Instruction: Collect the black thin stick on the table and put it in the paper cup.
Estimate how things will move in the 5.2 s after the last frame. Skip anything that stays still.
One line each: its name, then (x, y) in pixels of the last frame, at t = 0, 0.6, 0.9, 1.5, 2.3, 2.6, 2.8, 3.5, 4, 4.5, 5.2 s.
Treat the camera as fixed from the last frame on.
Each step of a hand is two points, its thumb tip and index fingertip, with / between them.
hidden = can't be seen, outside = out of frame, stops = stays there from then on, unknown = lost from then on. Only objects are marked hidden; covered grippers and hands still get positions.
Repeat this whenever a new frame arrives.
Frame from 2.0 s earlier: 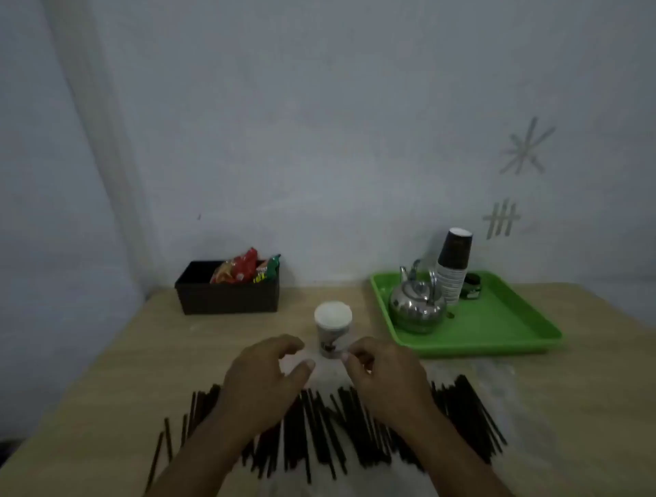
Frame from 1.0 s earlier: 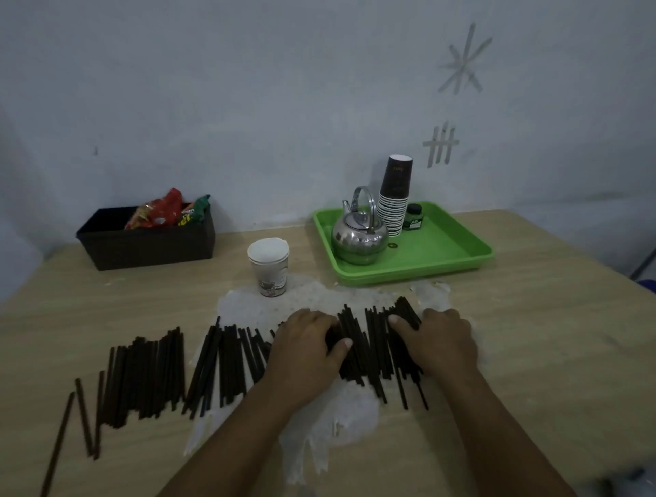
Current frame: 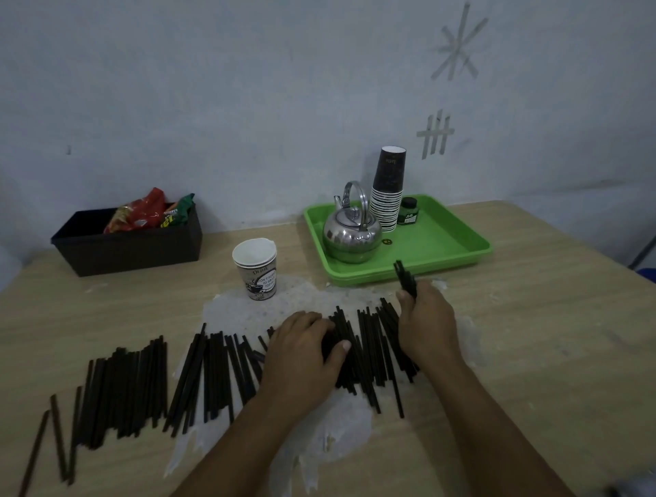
bunch of thin black sticks: (410, 287) (427, 290) (398, 271) (285, 215) (270, 245) stops
bunch of thin black sticks: hidden hidden hidden hidden hidden hidden hidden (387, 321) (374, 318) (385, 293) (408, 299)
left hand: (346, 340)/(333, 325) (345, 333)/(337, 322) (304, 309)/(296, 295) (246, 293)/(240, 257) (247, 293)/(239, 252) (246, 290)/(224, 243) (279, 304)/(278, 277) (341, 348)/(337, 334) (338, 347)/(336, 336) (342, 346)/(337, 327) (343, 341)/(338, 326)
right hand: (404, 288)/(406, 294) (403, 280)/(404, 289) (378, 252)/(382, 284) (296, 182)/(277, 206) (247, 221)/(275, 226) (271, 230)/(295, 219) (325, 247)/(323, 248) (366, 326)/(400, 326) (370, 321)/(383, 324) (386, 299)/(389, 301) (390, 282)/(387, 299)

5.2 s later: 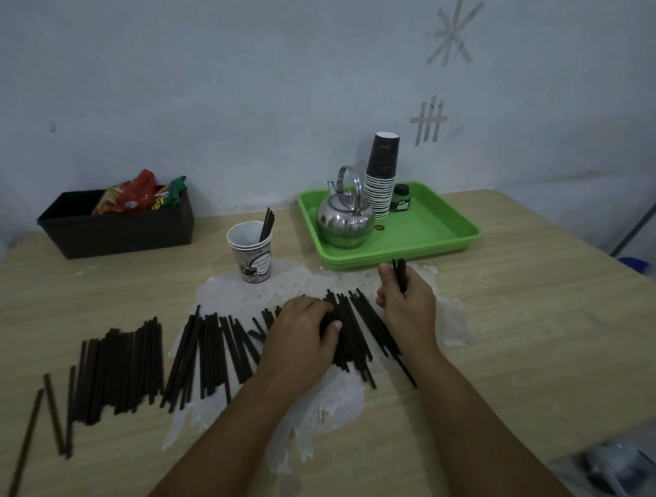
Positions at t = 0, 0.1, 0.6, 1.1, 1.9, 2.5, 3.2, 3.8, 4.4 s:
bunch of thin black sticks: (401, 280) (403, 276) (327, 231) (271, 215) (261, 227) hidden hidden hidden hidden
bunch of thin black sticks: hidden hidden hidden hidden hidden (355, 324) (343, 309) (355, 298) (397, 258)
left hand: (337, 321)/(332, 307) (335, 313)/(332, 303) (243, 266)/(241, 245) (234, 275)/(228, 236) (238, 273)/(221, 229) (317, 322)/(318, 309) (311, 330)/(314, 317) stops
right hand: (383, 263)/(380, 281) (383, 260)/(381, 275) (336, 195)/(318, 220) (275, 182)/(254, 194) (282, 208)/(303, 199) (369, 303)/(384, 318) (335, 311)/(355, 311) (353, 303)/(361, 306) (376, 245)/(376, 254)

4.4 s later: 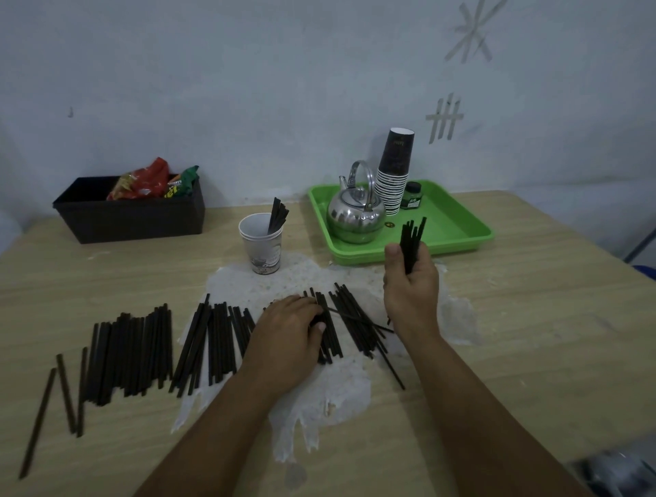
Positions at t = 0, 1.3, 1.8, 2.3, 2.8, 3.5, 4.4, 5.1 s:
bunch of thin black sticks: (410, 254) (302, 195) (283, 204) (273, 211) (271, 218) hidden hidden hidden
bunch of thin black sticks: (358, 321) (358, 321) (358, 321) (358, 321) (358, 321) (358, 321) (360, 321) (350, 304)
left hand: (321, 323)/(323, 309) (234, 245)/(242, 224) (235, 251)/(243, 227) (237, 253)/(243, 226) (247, 264)/(236, 228) (286, 325)/(290, 317) (293, 327)/(299, 317) (299, 327)/(305, 321)
right hand: (389, 240)/(388, 250) (314, 160)/(283, 180) (272, 185)/(265, 193) (260, 203)/(288, 181) (305, 217)/(314, 205) (372, 315)/(377, 313) (397, 350)/(390, 336) (343, 309)/(360, 308)

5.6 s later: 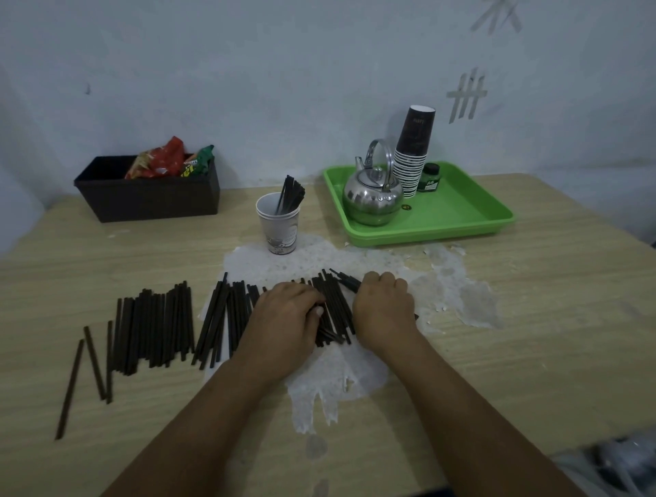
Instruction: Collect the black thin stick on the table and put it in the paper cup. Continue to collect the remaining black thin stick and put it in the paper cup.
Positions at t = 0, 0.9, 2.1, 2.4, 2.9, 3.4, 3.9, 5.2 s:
bunch of thin black sticks: (354, 285) (364, 271) (375, 256) (379, 233) (321, 172) (302, 180) (293, 186) hidden
bunch of thin black sticks: (336, 305) (336, 305) (336, 305) (336, 305) (336, 305) (336, 305) (336, 305) (310, 304)
left hand: (316, 308)/(322, 302) (316, 308)/(322, 301) (307, 270)/(311, 260) (262, 228)/(263, 211) (255, 228)/(261, 204) (256, 230)/(262, 203) (258, 233)/(266, 193) (266, 312)/(272, 299)
right hand: (368, 297)/(370, 283) (374, 281)/(374, 275) (360, 241)/(360, 242) (364, 212)/(359, 222) (343, 137)/(323, 152) (292, 158)/(282, 170) (290, 163)/(313, 142) (287, 313)/(331, 295)

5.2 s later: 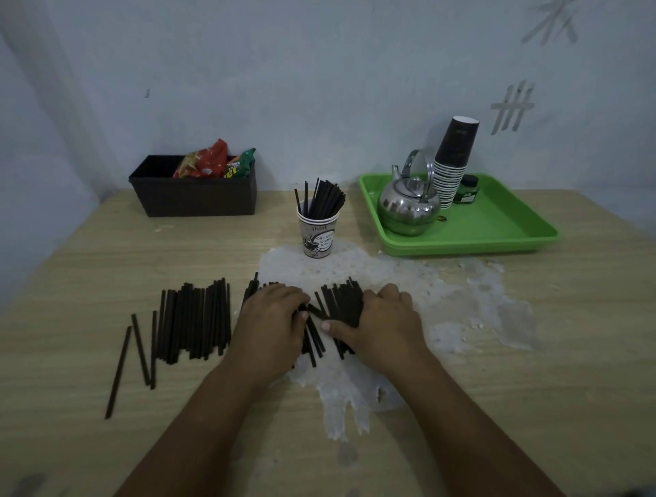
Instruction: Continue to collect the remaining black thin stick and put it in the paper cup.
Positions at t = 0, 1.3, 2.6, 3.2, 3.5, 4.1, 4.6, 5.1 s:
bunch of thin black sticks: (344, 310) (346, 298) (405, 243) (348, 180) (336, 190) (326, 200) hidden hidden
bunch of thin black sticks: hidden hidden (358, 316) (358, 316) (358, 316) (358, 316) (358, 316) (345, 305)
left hand: (301, 315)/(306, 303) (309, 318)/(314, 303) (303, 246)/(302, 216) (297, 244)/(299, 209) (296, 245)/(299, 209) (297, 247)/(299, 208) (300, 262)/(296, 239) (254, 304)/(259, 291)
right hand: (322, 317)/(364, 302) (364, 309)/(359, 296) (390, 216)/(382, 239) (376, 138)/(347, 153) (341, 160)/(325, 171) (334, 185)/(336, 174) (359, 231)/(354, 229) (330, 308)/(351, 311)

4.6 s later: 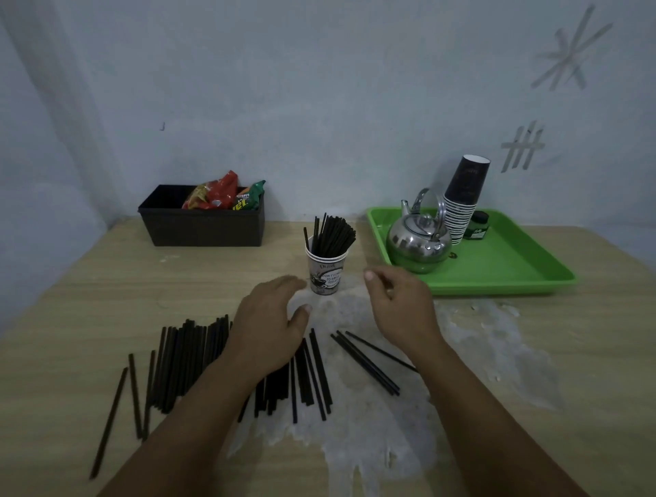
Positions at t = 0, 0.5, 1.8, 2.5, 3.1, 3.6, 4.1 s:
bunch of thin black sticks: (366, 363) (353, 351) (318, 348) (317, 340) (381, 291) (381, 313) (386, 304)
left hand: (307, 305)/(303, 278) (257, 348)/(264, 334) (273, 361)/(271, 347) (265, 360)/(271, 342) (282, 345)/(291, 326) (303, 346)/(310, 331) (303, 333)/(310, 318)
right hand: (369, 273)/(364, 270) (337, 355)/(359, 358) (335, 360)/(330, 345) (339, 385)/(332, 370) (364, 289)/(363, 278) (355, 298)/(361, 309) (360, 287)/(362, 300)

